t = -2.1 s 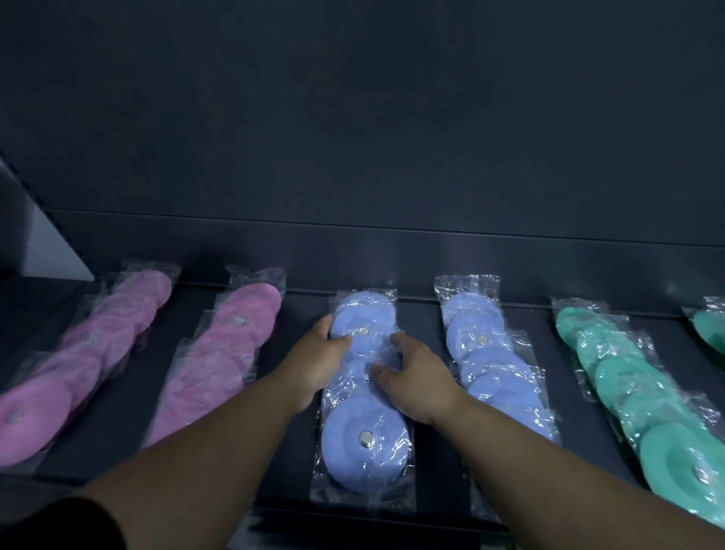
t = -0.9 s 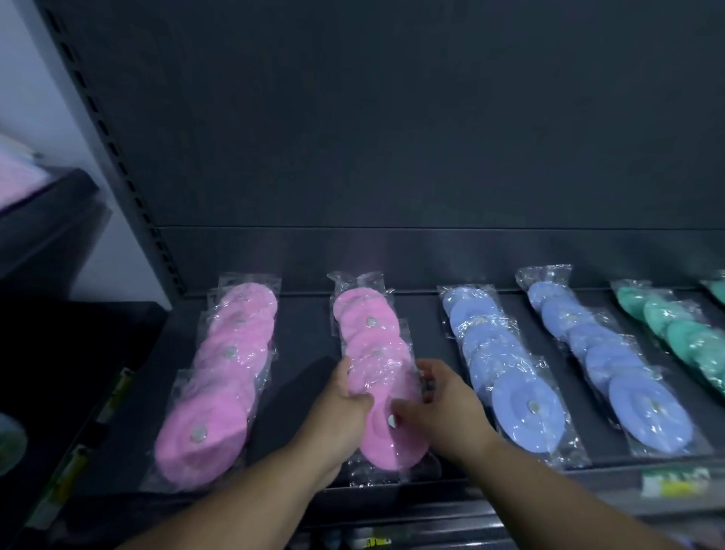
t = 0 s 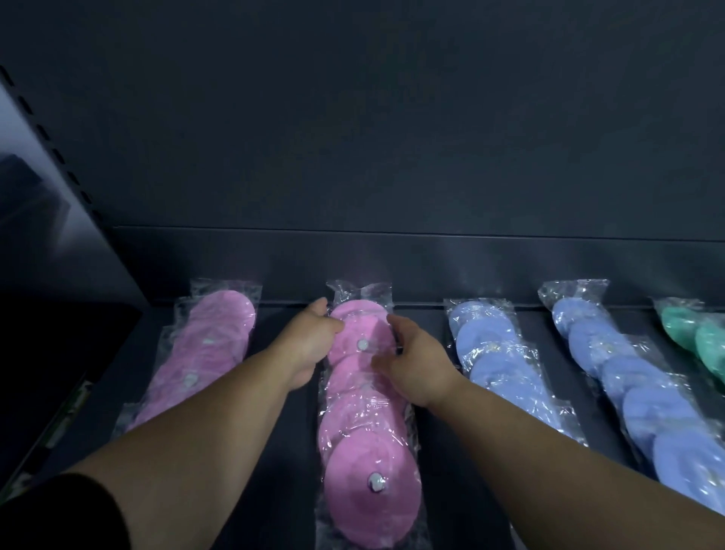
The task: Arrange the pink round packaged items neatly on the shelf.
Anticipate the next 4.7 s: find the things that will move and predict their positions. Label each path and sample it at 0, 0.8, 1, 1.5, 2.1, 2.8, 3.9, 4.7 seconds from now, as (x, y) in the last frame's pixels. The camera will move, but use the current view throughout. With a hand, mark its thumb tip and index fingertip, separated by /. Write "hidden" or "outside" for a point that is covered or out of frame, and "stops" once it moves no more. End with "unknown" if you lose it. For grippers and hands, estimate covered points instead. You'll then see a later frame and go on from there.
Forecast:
pink round lid in plastic wrap: (373, 486) (373, 486) (373, 486) (373, 486) (373, 486) (373, 486) (372, 485) (389, 486)
pink round lid in plastic wrap: (359, 311) (359, 311) (366, 309) (369, 303) (374, 293) (374, 304) (370, 314) (370, 314)
pink round lid in plastic wrap: (362, 341) (365, 348) (365, 345) (364, 342) (363, 340) (377, 347) stops
left hand: (340, 330)/(323, 303) (344, 346)/(343, 316) (340, 339)/(341, 313) (345, 343)/(347, 314) (353, 329)/(351, 311) (364, 329)/(358, 320) (335, 394)/(314, 357) (380, 455)/(331, 389)
right hand: (372, 362)/(384, 318) (381, 351)/(376, 338) (381, 337)/(380, 323) (393, 321)/(389, 312) (403, 305)/(401, 315) (410, 299)/(397, 292) (369, 445)/(399, 384) (421, 517)/(410, 471)

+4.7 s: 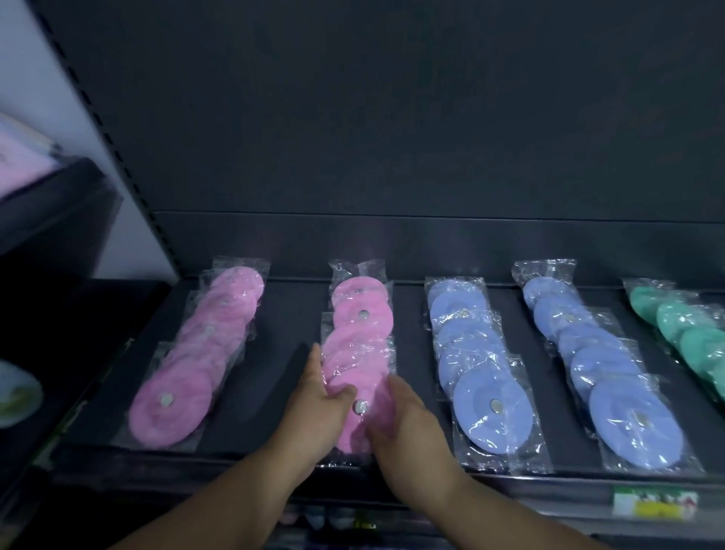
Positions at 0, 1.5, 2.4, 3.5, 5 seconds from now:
left hand: (350, 385)/(316, 336) (363, 389)/(339, 345) (202, 355)/(195, 313) (210, 324)/(208, 291) (340, 293)/(341, 291)
right hand: (378, 430)/(372, 395) (379, 410)/(396, 361) (274, 387)/(289, 331) (224, 338)/(248, 312) (390, 303)/(383, 305)

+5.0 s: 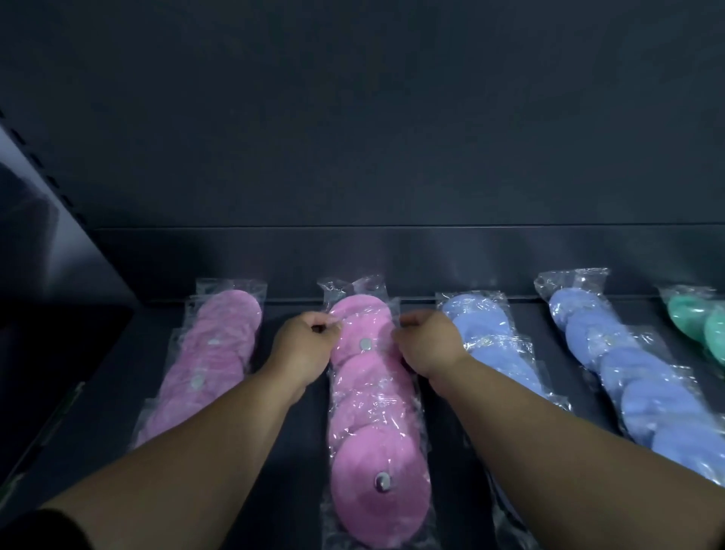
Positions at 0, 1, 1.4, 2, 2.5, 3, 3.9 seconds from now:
pink round lid in plastic wrap: (381, 484) (381, 484) (381, 484) (364, 490) (369, 498) (362, 495) (360, 488)
left hand: (338, 321)/(339, 319) (338, 371)/(336, 386) (328, 379)/(312, 354) (337, 434)/(313, 389) (347, 487)/(323, 433) (336, 488)/(350, 462) (344, 496)/(342, 451)
right hand: (398, 332)/(391, 336) (395, 375)/(402, 339) (397, 379)/(404, 340) (381, 467)/(397, 386) (404, 499)/(404, 412) (390, 484)/(378, 441) (375, 498)/(372, 456)

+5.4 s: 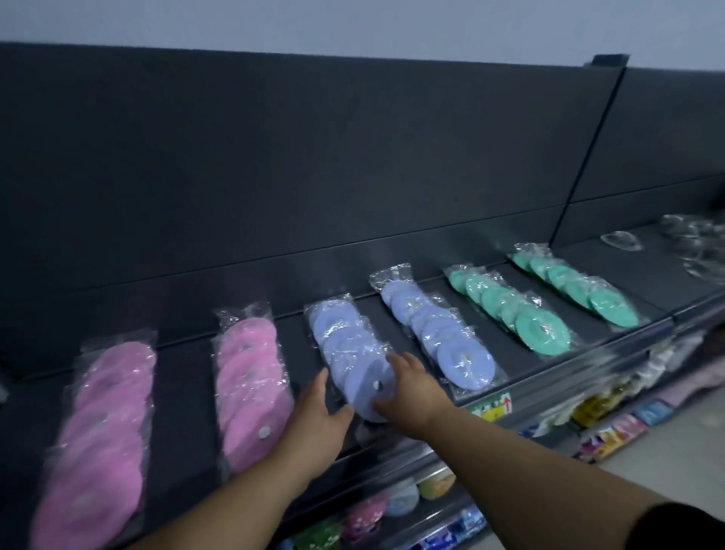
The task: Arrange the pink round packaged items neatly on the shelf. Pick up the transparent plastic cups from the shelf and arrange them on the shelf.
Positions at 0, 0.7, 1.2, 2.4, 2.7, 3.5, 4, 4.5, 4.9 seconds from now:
left hand: (353, 397)/(328, 357) (376, 398)/(344, 362) (492, 343)/(473, 311) outside outside/(704, 240) outside/(694, 222) outside/(702, 208) (703, 225)/(673, 218) (648, 241)/(622, 230)
right hand: (375, 394)/(387, 353) (458, 373)/(454, 333) (532, 344)/(526, 319) outside outside outside outside outside/(721, 217) (705, 227)/(696, 216)

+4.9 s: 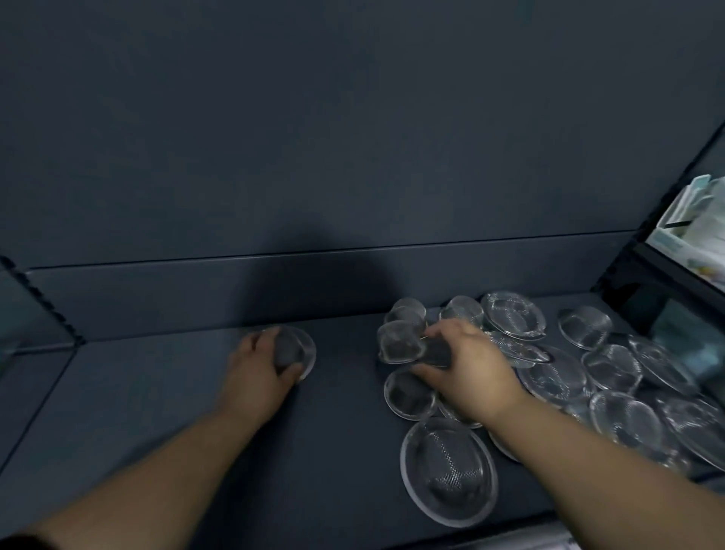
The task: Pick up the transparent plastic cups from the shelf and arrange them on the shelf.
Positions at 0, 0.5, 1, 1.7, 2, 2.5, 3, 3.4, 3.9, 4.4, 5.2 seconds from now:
shallow see-through round cup: (290, 353) (357, 405) (321, 436) (74, 446) (100, 393) (144, 367) (146, 363) (128, 366) stops
shallow see-through round cup: (449, 472) (447, 473) (416, 444) (205, 417) (196, 376) (228, 359) (229, 357) stops
shallow see-through round cup: (435, 350) (435, 350) (435, 350) (435, 350) (435, 350) (435, 350) (435, 350) (435, 350) (439, 345) (432, 326) (431, 355)
shallow see-through round cup: (519, 349) (519, 349) (519, 349) (519, 349) (519, 349) (519, 349) (519, 349) (519, 349) (514, 350) (525, 325) (532, 372)
left hand: (300, 363)/(275, 325) (373, 417)/(345, 368) (344, 452)/(292, 398) (71, 464)/(20, 417) (87, 412)/(69, 357) (123, 378)/(122, 334) (146, 384)/(134, 339) (293, 402)/(290, 351) (473, 374)/(472, 344) (478, 313)/(486, 294) (510, 376)/(468, 333)
right hand: (412, 367)/(424, 333) (437, 454)/(439, 422) (423, 472)/(415, 410) (173, 446)/(196, 380) (166, 395)/(186, 341) (213, 372)/(225, 323) (213, 383)/(234, 330) (335, 371)/(343, 320) (556, 378)/(546, 338) (567, 322)/(553, 308) (544, 388)/(538, 335)

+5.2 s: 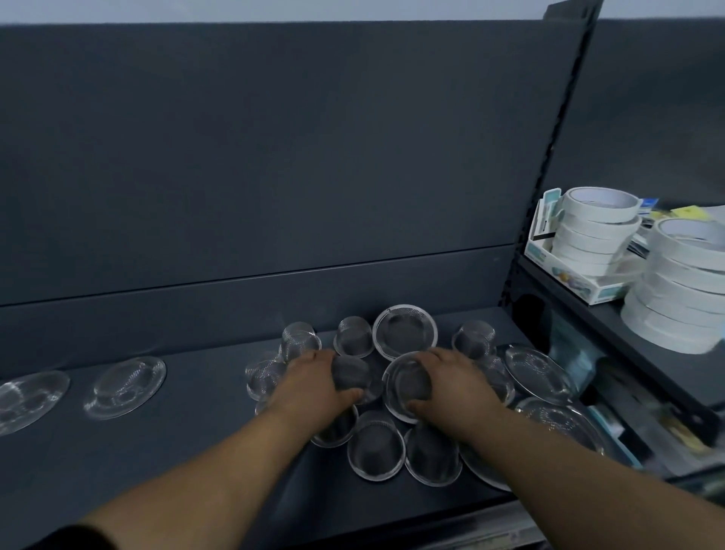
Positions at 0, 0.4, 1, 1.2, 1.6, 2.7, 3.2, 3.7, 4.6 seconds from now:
shallow see-through round cup: (352, 379) (359, 378) (263, 373) (204, 389) (126, 438) (160, 439) (105, 443) (105, 443) hidden
shallow see-through round cup: (409, 387) (411, 386) (326, 375) (224, 392) (63, 458) (55, 454) (55, 457) hidden hidden
shallow see-through round cup: (538, 373) (538, 373) (538, 373) (538, 373) (538, 373) (538, 373) (538, 373) (538, 373) (521, 336)
left hand: (365, 391)/(338, 352) (369, 375)/(349, 344) (232, 393)/(198, 363) (127, 417)/(97, 389) outside outside (65, 427)/(64, 376) (359, 381)/(343, 334) (511, 373)/(498, 319)
right hand: (404, 401)/(408, 350) (405, 395)/(409, 352) (313, 391)/(324, 348) (203, 409)/(225, 361) (35, 477)/(73, 412) (53, 466)/(77, 412) (128, 428)/(163, 375) (416, 380)/(430, 345) (561, 331)/(546, 332)

